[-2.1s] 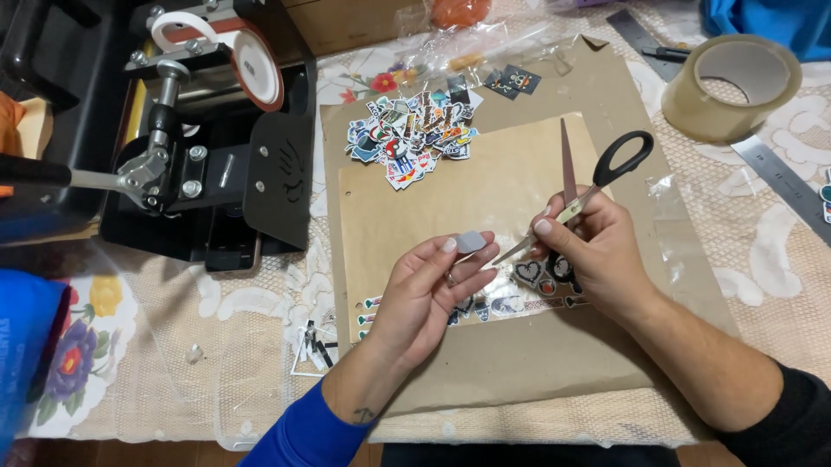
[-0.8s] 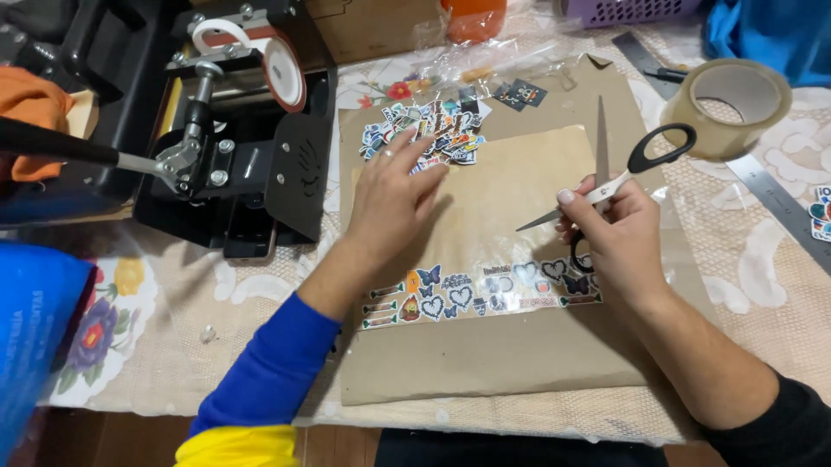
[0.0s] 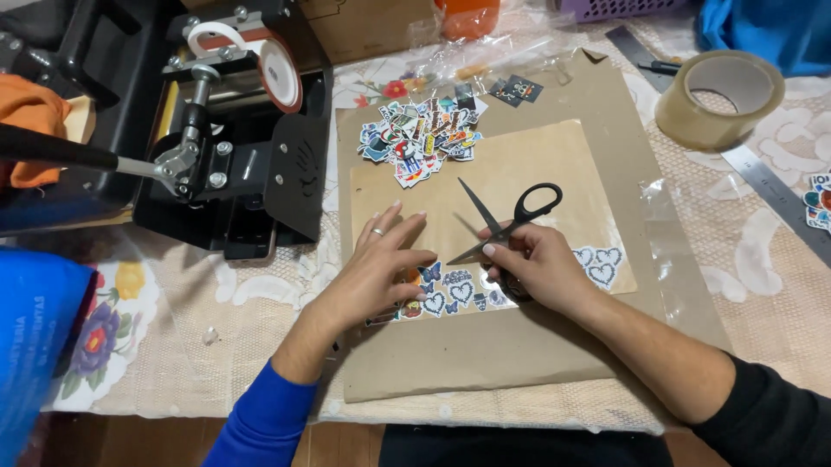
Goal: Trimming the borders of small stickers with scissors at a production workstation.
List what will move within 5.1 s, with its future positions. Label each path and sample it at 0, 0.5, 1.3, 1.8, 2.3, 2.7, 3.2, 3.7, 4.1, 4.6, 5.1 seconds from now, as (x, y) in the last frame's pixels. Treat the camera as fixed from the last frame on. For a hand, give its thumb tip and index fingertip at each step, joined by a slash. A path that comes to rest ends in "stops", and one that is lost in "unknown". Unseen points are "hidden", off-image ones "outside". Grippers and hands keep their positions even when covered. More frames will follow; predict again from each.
black-handled scissors: (500, 236) (484, 234) (492, 231) (515, 229) (534, 218) (578, 208) (573, 209) (547, 208) (530, 214) (523, 218) (519, 220)
small butterfly sticker: (431, 272) (427, 272) (433, 261) (494, 255) (486, 235) (475, 235) (475, 238) (481, 238) (481, 242) stops
left hand: (425, 299)/(439, 260) (430, 274)/(432, 263) (435, 255)/(431, 254) (478, 267)/(484, 262) (479, 246)/(493, 243) (469, 238)/(483, 230) (474, 241)/(486, 231) (474, 243)/(490, 236) (476, 246)/(488, 243) stops
right hand: (483, 249)/(481, 239) (468, 251)/(465, 240) (476, 244)/(473, 241) (493, 238)/(495, 244) (501, 231)/(507, 234) (540, 209)/(550, 209) (536, 209)/(546, 209) (524, 209)/(524, 216) (517, 213)/(514, 227) stops

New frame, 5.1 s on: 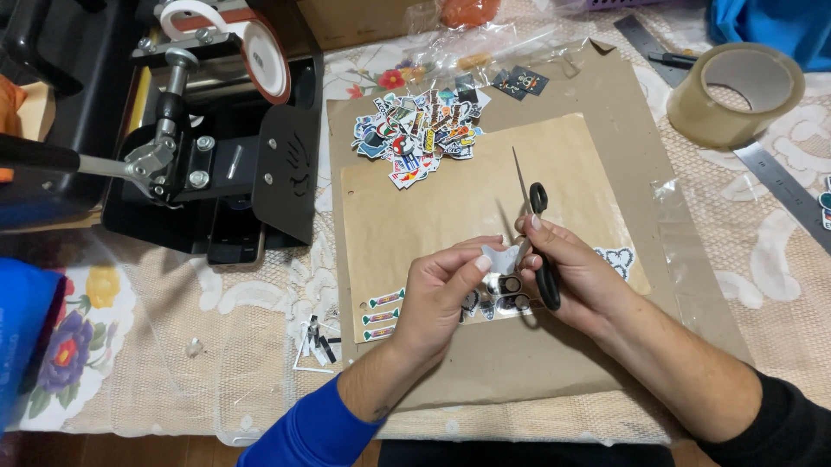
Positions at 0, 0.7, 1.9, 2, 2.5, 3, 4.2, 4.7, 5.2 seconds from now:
black-handled scissors: (531, 226) (576, 204) (693, 171) (694, 177) (674, 187) (655, 193) (650, 194) stops
small butterfly sticker: (500, 258) (474, 240) hidden hidden hidden hidden hidden hidden hidden
left hand: (490, 259)/(502, 256) (464, 241)/(483, 239) (410, 154)/(421, 133) (473, 163)/(473, 135) (627, 294)/(617, 240) (616, 304)/(605, 247) (594, 254)/(585, 255) stops
right hand: (529, 219)/(521, 233) (542, 210)/(549, 212) (654, 185)/(661, 191) (659, 191)/(665, 199) (648, 206)/(656, 212) (628, 214)/(634, 217) (624, 216)/(627, 218) stops

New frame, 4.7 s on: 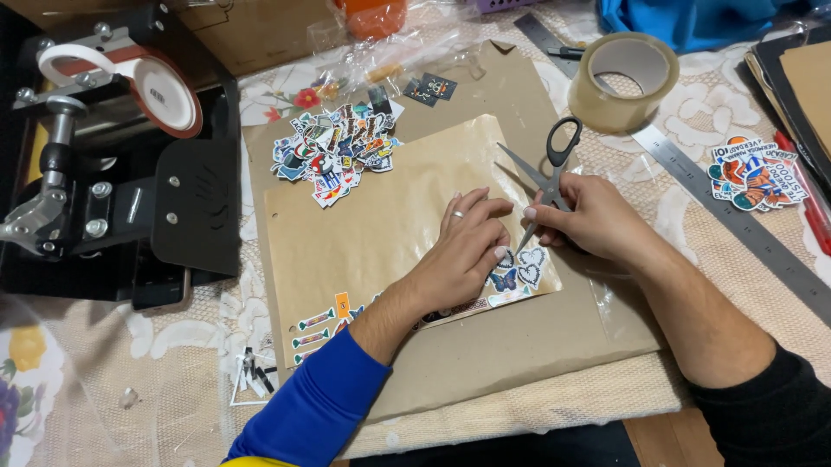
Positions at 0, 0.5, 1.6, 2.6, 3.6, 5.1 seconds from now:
black-handled scissors: (549, 189) (549, 190) (502, 241) (527, 208) (499, 205) (482, 224)
heart sticker: (504, 258) (504, 257) (481, 282) (429, 251) (442, 251) (438, 247)
left hand: (505, 250)/(500, 251) (503, 249)/(500, 249) (464, 297)/(471, 295) (423, 252)/(434, 247) (443, 258)/(451, 247) (430, 252)/(441, 241)
right hand: (528, 212)/(536, 215) (529, 214)/(535, 215) (490, 263)/(492, 273) (497, 213)/(500, 209) (469, 215)/(471, 222) (475, 217)/(469, 235)

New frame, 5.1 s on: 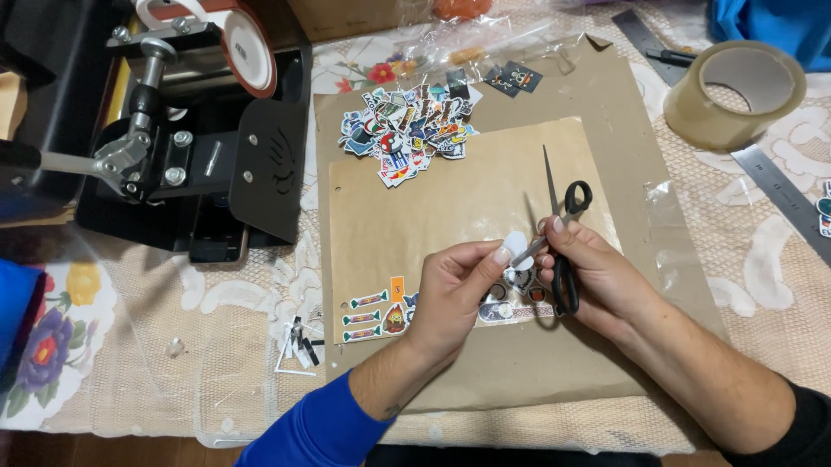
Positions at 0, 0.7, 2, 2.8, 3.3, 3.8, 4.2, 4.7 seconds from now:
black-handled scissors: (557, 228) (560, 223) (552, 310) (531, 298) (547, 303) (539, 271) (487, 265) (434, 246)
heart sticker: (515, 246) (514, 247) (457, 219) (440, 211) (397, 150) (408, 124) stops
left hand: (507, 251)/(517, 241) (506, 249)/(518, 241) (450, 225)/(451, 231) (436, 218)/(446, 219) (391, 157)/(395, 143) (387, 170)/(395, 142) (372, 307)/(380, 287) (374, 305)/(382, 290)
right hand: (552, 220)/(540, 238) (558, 213)/(542, 226) (544, 289)/(529, 286) (530, 288)/(515, 281) (543, 292)/(526, 279) (538, 260)/(529, 253) (465, 289)/(464, 271) (412, 262)/(418, 254)

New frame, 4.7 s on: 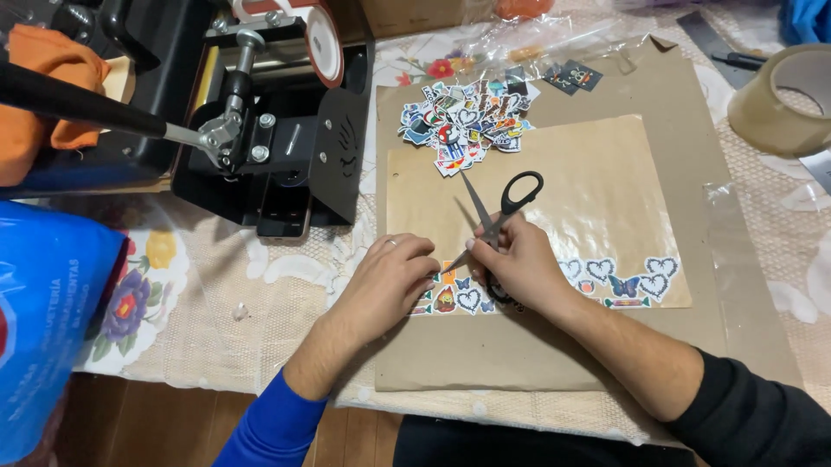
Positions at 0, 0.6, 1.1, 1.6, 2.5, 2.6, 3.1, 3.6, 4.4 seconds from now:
black-handled scissors: (491, 231) (482, 234) (483, 234) (558, 224) (706, 211) (693, 211) (677, 211) (631, 204) (605, 216)
candy-shaped sticker: (424, 279) (426, 280) (415, 277) (524, 268) (552, 237) (554, 239) (544, 244) (544, 242) (553, 243)
left hand: (430, 282)/(437, 269) (427, 277)/(425, 275) (421, 276)/(413, 276) (518, 276)/(523, 282) (540, 243)/(553, 233) (543, 244)/(554, 234) (549, 246)/(562, 240) (540, 243)/(554, 238) (542, 240)/(558, 240)
right hand: (469, 244)/(474, 238) (463, 247)/(470, 243) (463, 247)/(470, 244) (533, 240)/(530, 261) (686, 197)/(662, 204) (668, 200)/(648, 207) (655, 201)/(637, 208) (619, 192)/(604, 212) (608, 193)/(586, 218)

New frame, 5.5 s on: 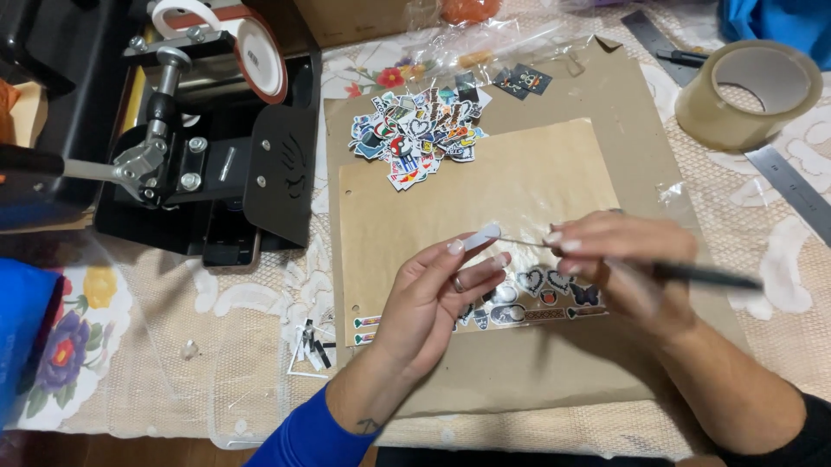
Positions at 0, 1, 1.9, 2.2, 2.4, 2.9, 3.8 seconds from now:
black-handled scissors: (604, 259) (537, 306) (530, 260) (465, 238) (453, 241) (459, 243) (545, 257)
candy-shaped sticker: (479, 237) (399, 200) hidden hidden hidden hidden hidden
orange rectangular sticker: (406, 290) (406, 290) (406, 290) (406, 290) (406, 290) (408, 297) (502, 298)
left hand: (460, 250)/(477, 241) (388, 214)/(396, 208) (410, 318)/(414, 274) (411, 320)/(410, 277) (409, 321)/(410, 278) (404, 299)/(404, 294) (492, 320)/(498, 319)
right hand: (570, 270)/(565, 256) (532, 293)/(509, 284) (497, 272)/(519, 234) (445, 260)/(465, 230) (433, 261)/(456, 235) (448, 254)/(466, 236) (511, 291)/(516, 303)

